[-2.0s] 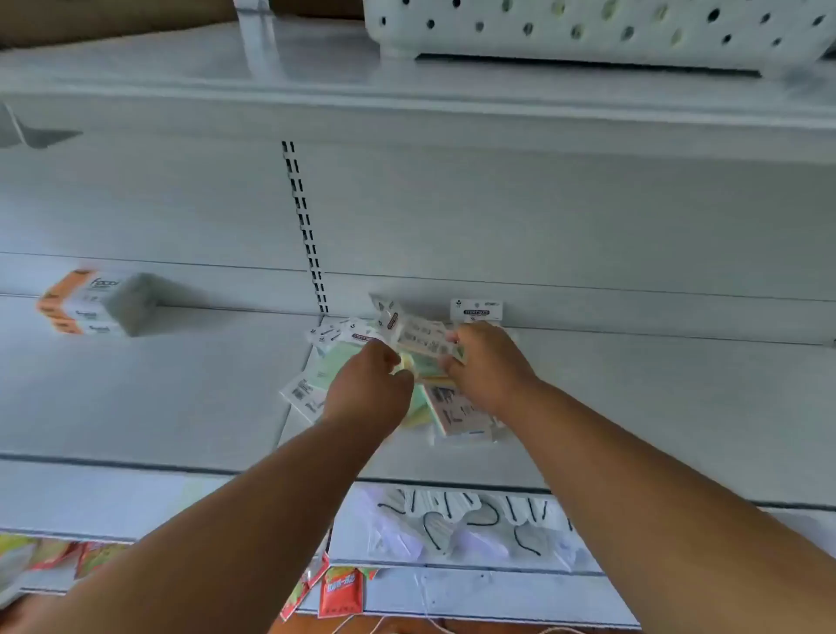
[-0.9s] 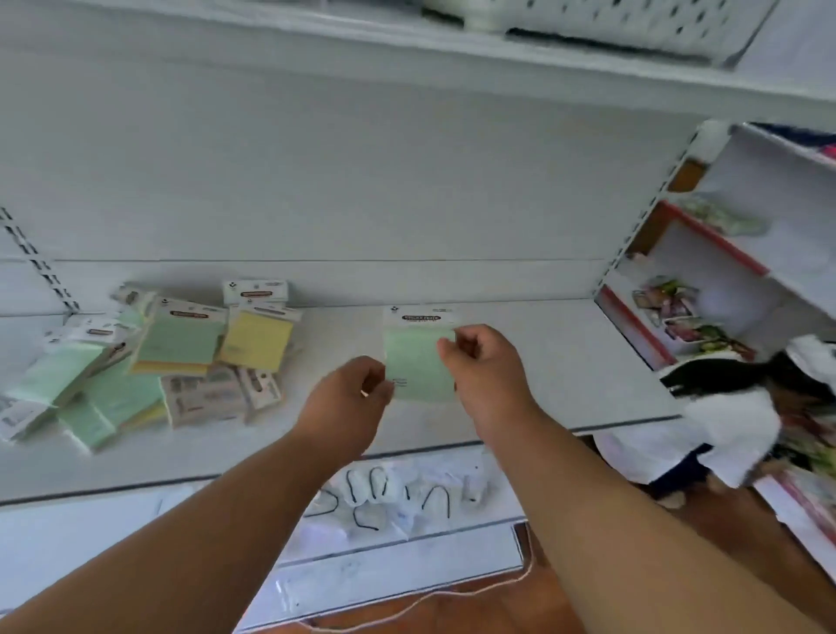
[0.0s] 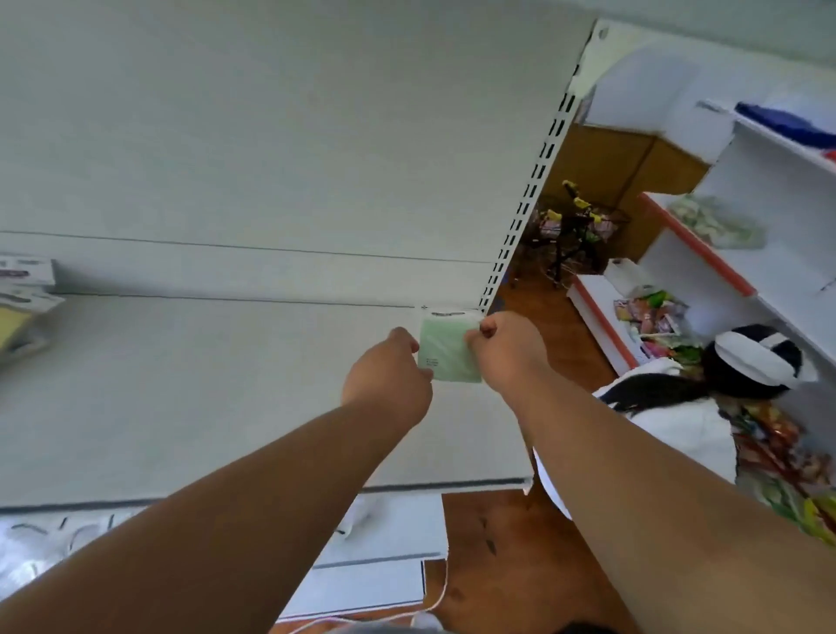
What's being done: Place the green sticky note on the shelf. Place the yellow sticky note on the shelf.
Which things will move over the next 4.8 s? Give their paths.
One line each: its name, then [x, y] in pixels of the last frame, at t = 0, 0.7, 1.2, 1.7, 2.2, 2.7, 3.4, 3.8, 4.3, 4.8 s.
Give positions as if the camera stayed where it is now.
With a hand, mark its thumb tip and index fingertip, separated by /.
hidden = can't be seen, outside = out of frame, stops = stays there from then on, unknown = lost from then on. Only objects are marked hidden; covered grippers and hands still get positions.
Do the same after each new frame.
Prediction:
yellow sticky note pack: [13, 320] [13, 320] [13, 320] outside [245, 352] [349, 336] stops
green sticky note pack: outside outside outside outside outside outside outside outside outside [146, 347]
left hand: [421, 362]/[410, 339] [371, 360]/[363, 351] outside outside [188, 371]/[184, 355] [316, 353]/[314, 343] outside outside outside [130, 368]/[126, 361]
right hand: [474, 327]/[476, 346] [404, 324]/[407, 318] [0, 347]/[11, 335] outside/[8, 298] [258, 338]/[265, 328] [379, 321]/[374, 315] [37, 320]/[48, 319] outside outside [220, 333]/[229, 335]

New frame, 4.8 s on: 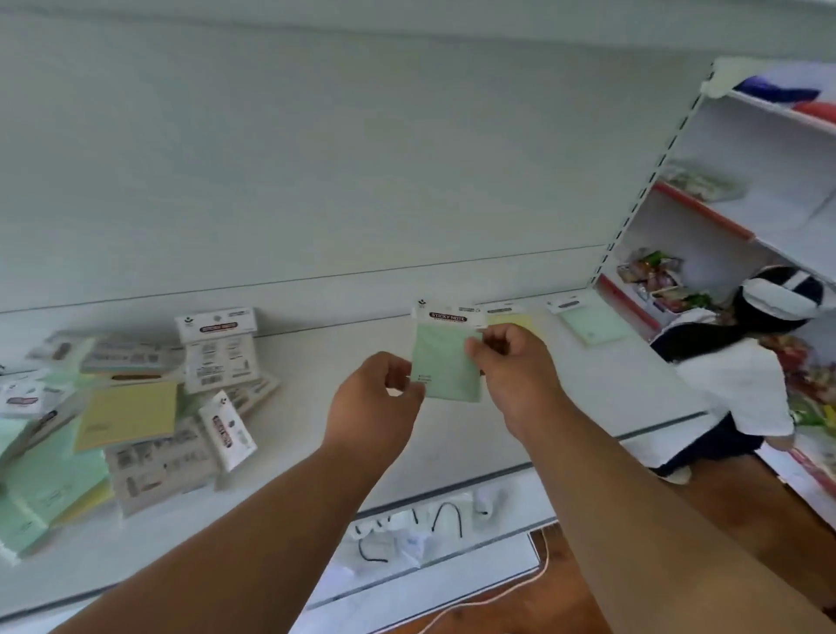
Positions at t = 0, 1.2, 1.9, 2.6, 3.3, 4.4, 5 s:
green sticky note pack: [445, 356] [577, 321] [586, 315] stops
yellow sticky note pack: [127, 414] [127, 414] [127, 414] [104, 398] [433, 356] [515, 327] [515, 327]
blue sticky note pack: [163, 467] [163, 467] [163, 467] [163, 467] [163, 467] [163, 467] [175, 396]
left hand: [417, 379]/[414, 373] [584, 327]/[571, 322] [294, 409]/[293, 403] [51, 423]/[48, 428] [395, 380]/[399, 375] [364, 382]/[362, 372] [150, 434]/[135, 413]
right hand: [468, 337]/[474, 338] [606, 297]/[616, 293] [329, 359]/[341, 360] [138, 380]/[147, 393] [456, 330]/[465, 332] [371, 344]/[376, 346] [175, 381]/[169, 383]

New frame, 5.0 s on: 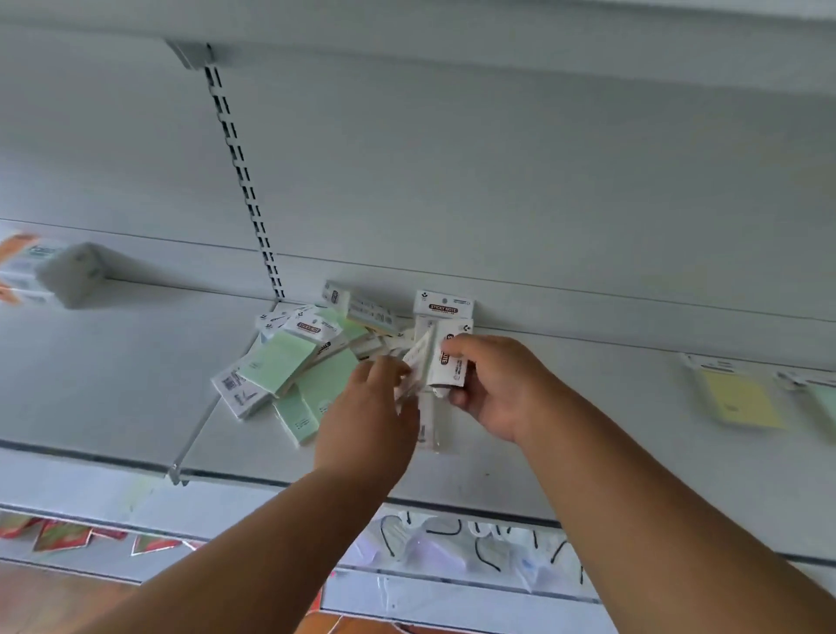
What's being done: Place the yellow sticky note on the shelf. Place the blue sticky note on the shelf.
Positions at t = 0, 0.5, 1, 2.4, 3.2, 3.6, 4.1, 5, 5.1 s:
blue sticky note pack: [431, 362] [640, 404] [704, 402] [616, 383] stops
yellow sticky note pack: [460, 376] [460, 376] [460, 376] [408, 310] [709, 453] [769, 422] [731, 391] stops
left hand: [414, 388]/[405, 366] [607, 412]/[603, 418] [678, 406]/[658, 400] [413, 317]/[406, 325] [687, 467]/[678, 450] [756, 437]/[734, 423] [730, 395]/[701, 388] [399, 394]/[385, 376] [352, 397]/[333, 376]
right hand: [439, 350]/[434, 350] [656, 371]/[664, 385] [717, 375]/[758, 400] [430, 343]/[416, 324] [739, 436]/[741, 446] [804, 404]/[804, 407] [754, 372]/[765, 381] [430, 358]/[432, 364] [393, 358]/[390, 366]

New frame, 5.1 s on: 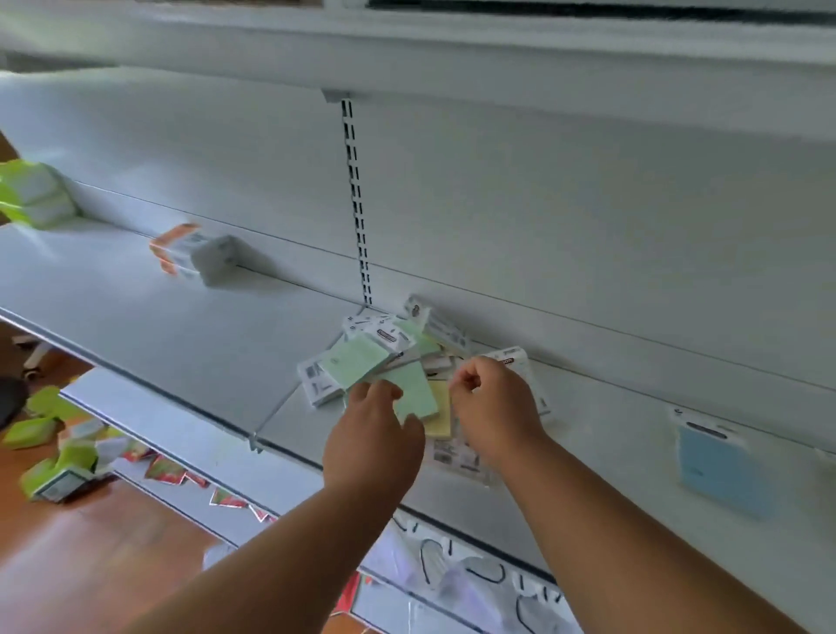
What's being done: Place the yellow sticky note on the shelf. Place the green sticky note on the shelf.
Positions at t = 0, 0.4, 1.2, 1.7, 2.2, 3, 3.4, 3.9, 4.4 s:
green sticky note pack: [410, 390] [420, 385] outside outside outside outside stops
green sticky note pack: [355, 359] [355, 359] [355, 359] [355, 359] [355, 359] [355, 359] [355, 359] [358, 368] [532, 413]
left hand: [413, 408]/[399, 384] [412, 413]/[410, 393] [806, 592]/[811, 570] outside outside [563, 517]/[555, 495] [351, 424]/[338, 391] [328, 370]/[320, 362] [491, 421]/[483, 406]
right hand: [459, 379]/[455, 386] [440, 373]/[442, 384] outside outside outside [604, 454]/[614, 453] [417, 394]/[418, 395] [376, 358]/[378, 353] [573, 408]/[577, 397]

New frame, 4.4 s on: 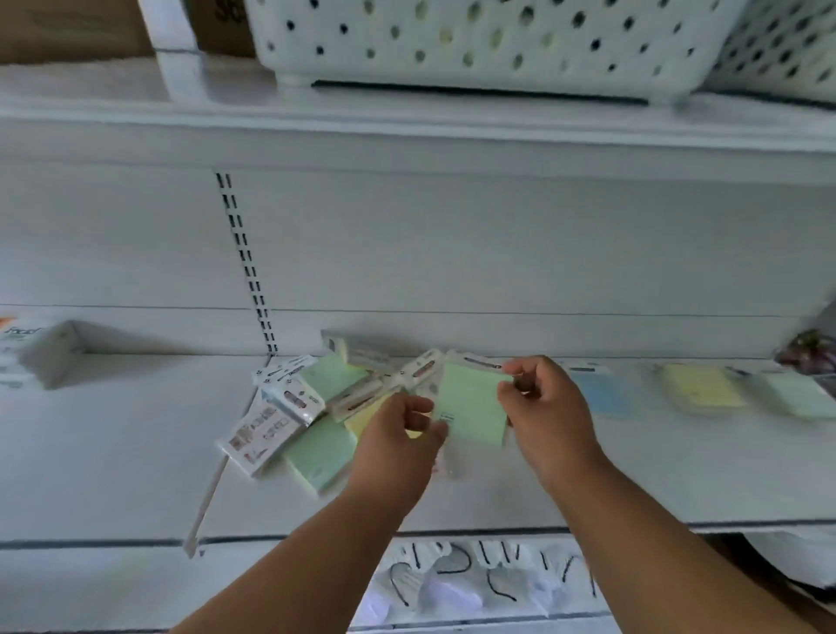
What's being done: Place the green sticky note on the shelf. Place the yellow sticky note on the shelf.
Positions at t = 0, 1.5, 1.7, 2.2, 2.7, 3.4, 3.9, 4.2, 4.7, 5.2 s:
green sticky note pack: [472, 400] [797, 387] [801, 387] stops
yellow sticky note pack: [367, 417] [367, 417] [367, 417] [367, 417] [380, 426] [577, 432] [729, 404] [700, 375] [699, 382] [699, 382]
left hand: [444, 419]/[433, 409] [796, 399]/[771, 392] [800, 401]/[775, 393] [569, 471]/[555, 458] [377, 461]/[354, 454] [556, 459]/[554, 455] [720, 424]/[693, 403] [702, 387]/[676, 377] [640, 414]/[621, 398] [376, 456]/[365, 430]
right hand: [503, 384]/[503, 374] [808, 372]/[806, 365] [811, 369]/[806, 362] [578, 408]/[585, 407] [393, 416]/[396, 404] [596, 410]/[603, 406] [740, 386]/[742, 386] [710, 361]/[714, 359] [645, 358]/[647, 354] [415, 414]/[416, 413]

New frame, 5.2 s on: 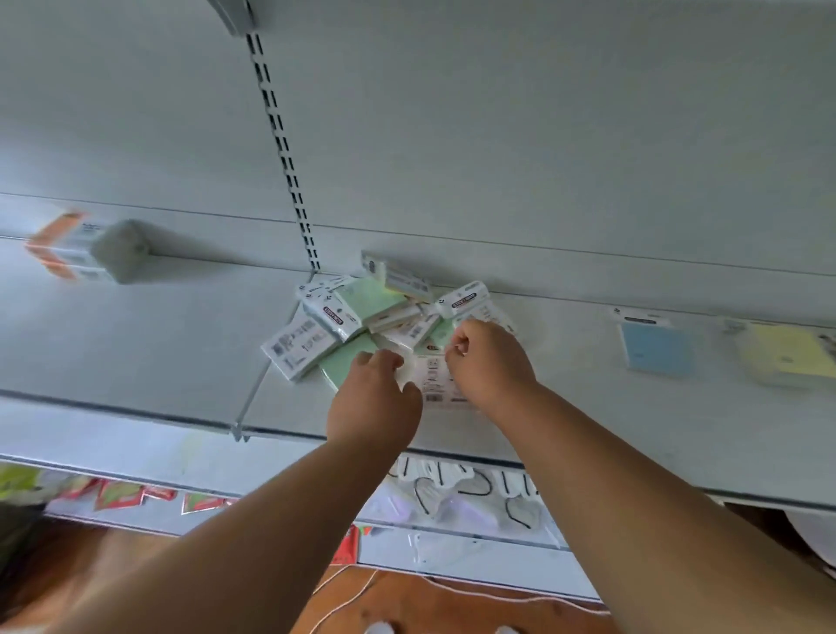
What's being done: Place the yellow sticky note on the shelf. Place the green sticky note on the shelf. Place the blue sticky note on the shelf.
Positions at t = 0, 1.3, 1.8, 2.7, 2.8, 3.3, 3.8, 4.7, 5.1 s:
green sticky note pack: [346, 359] [733, 400] outside outside stops
blue sticky note pack: [438, 379] [438, 379] [438, 379] [438, 379] [438, 379] [438, 379] [446, 376] [539, 378] [674, 354]
left hand: [407, 378]/[399, 352] [723, 420]/[716, 408] outside outside outside [521, 423]/[502, 405] [479, 397]/[425, 375] [509, 394]/[501, 388] [651, 363]/[636, 360]
right hand: [451, 344]/[452, 343] [770, 368]/[777, 389] outside outside outside [550, 377]/[551, 381] [479, 377]/[467, 371] [558, 366]/[568, 382] [695, 339]/[703, 353]

